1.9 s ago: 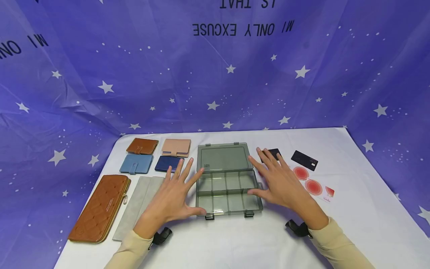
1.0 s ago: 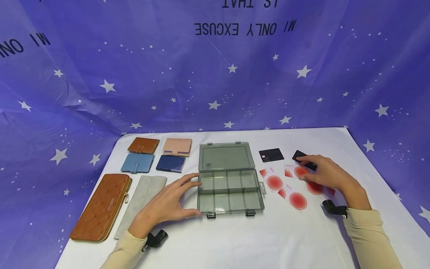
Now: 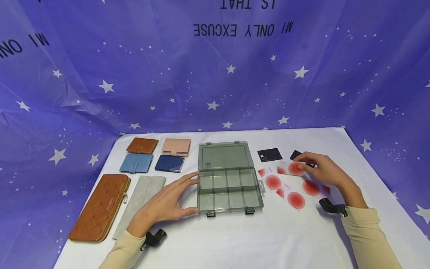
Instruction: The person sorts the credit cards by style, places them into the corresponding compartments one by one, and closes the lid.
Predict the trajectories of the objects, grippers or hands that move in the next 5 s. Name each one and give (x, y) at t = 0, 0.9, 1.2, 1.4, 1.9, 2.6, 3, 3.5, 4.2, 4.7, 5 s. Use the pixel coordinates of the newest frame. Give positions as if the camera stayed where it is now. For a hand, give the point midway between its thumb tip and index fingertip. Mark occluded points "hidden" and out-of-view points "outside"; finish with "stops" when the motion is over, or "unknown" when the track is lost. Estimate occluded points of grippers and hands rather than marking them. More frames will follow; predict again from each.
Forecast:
red and white card: (292, 168) (230, 175) (221, 182) (217, 183) (214, 182) stops
black card: (269, 155) (269, 155) (269, 155) (269, 155) (269, 155) (269, 155) (267, 155) (270, 156) (274, 157) (266, 151) (242, 162)
right hand: (297, 165) (235, 170) (226, 177) (224, 180) (221, 179) (230, 167) (258, 152) (273, 154) (279, 156) (274, 149) (250, 160)

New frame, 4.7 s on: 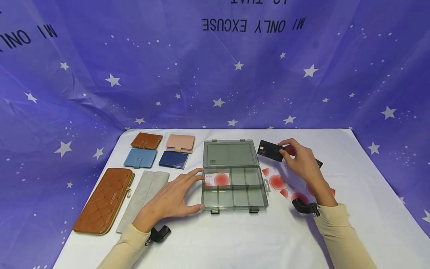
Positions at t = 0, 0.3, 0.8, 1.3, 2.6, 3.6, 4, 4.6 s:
black card: (271, 151) (247, 161) (220, 195) (218, 199) stops
black card: (318, 163) (318, 163) (318, 163) (318, 163) (318, 163) (310, 160) (309, 160) (283, 152)
right hand: (280, 149) (256, 159) (226, 191) (225, 196) (292, 153) (314, 163) (313, 160) (288, 150)

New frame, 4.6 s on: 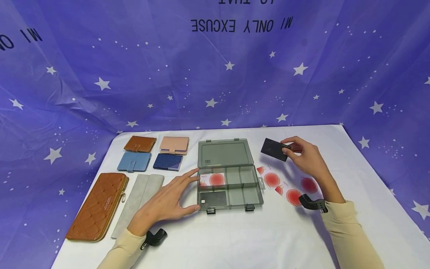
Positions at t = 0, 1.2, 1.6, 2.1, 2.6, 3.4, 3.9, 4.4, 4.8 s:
black card: (275, 149) (214, 199) stops
red and white card: (269, 178) (269, 178) (269, 178) (269, 178) (269, 178) (271, 174) (269, 157) (235, 165) (220, 178)
right hand: (281, 148) (220, 195) (216, 197) (235, 171) (267, 167) (275, 176) (276, 155) (240, 161) (225, 173)

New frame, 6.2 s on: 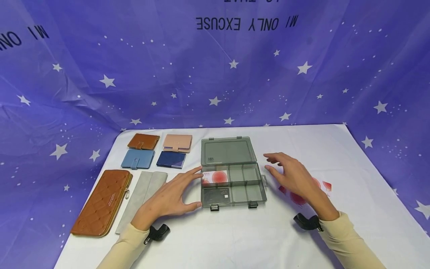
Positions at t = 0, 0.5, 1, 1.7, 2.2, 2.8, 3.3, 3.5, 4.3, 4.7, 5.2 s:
red and white card: (321, 187) (321, 187) (317, 185) (319, 184) (285, 168) (233, 173) (220, 177) (217, 176) stops
right hand: (264, 162) (307, 180) (323, 189) (326, 183) (291, 168) (238, 171) (225, 175) (223, 174) (230, 174) (269, 171) (292, 188)

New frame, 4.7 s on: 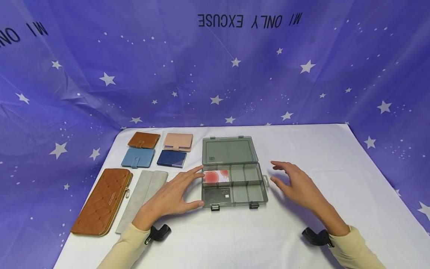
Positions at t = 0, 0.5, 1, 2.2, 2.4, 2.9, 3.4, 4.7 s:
red and white card: (295, 193) (294, 192) (297, 194) (255, 165) (242, 167) (227, 171) (218, 178) (218, 177)
left hand: (203, 190) (203, 189) (203, 190) (203, 190) (203, 189) (203, 190) (204, 190) (204, 155)
right hand: (271, 171) (294, 188) (305, 197) (265, 163) (250, 165) (235, 169) (227, 176) (255, 154)

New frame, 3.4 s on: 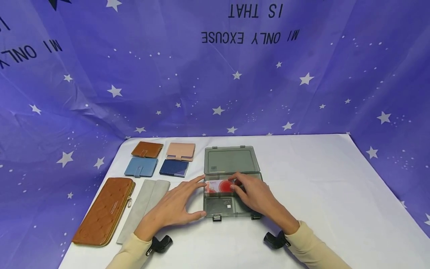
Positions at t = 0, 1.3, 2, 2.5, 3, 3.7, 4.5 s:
translucent gray compartment box with lid: (233, 179) (233, 180) (234, 178) (235, 191) (234, 191) (234, 187) (234, 187)
left hand: (206, 198) (206, 163) (201, 156) (207, 170) (214, 200) (217, 206) (218, 206)
right hand: (229, 185) (256, 162) (259, 160) (263, 171) (256, 203) (254, 209) (253, 206)

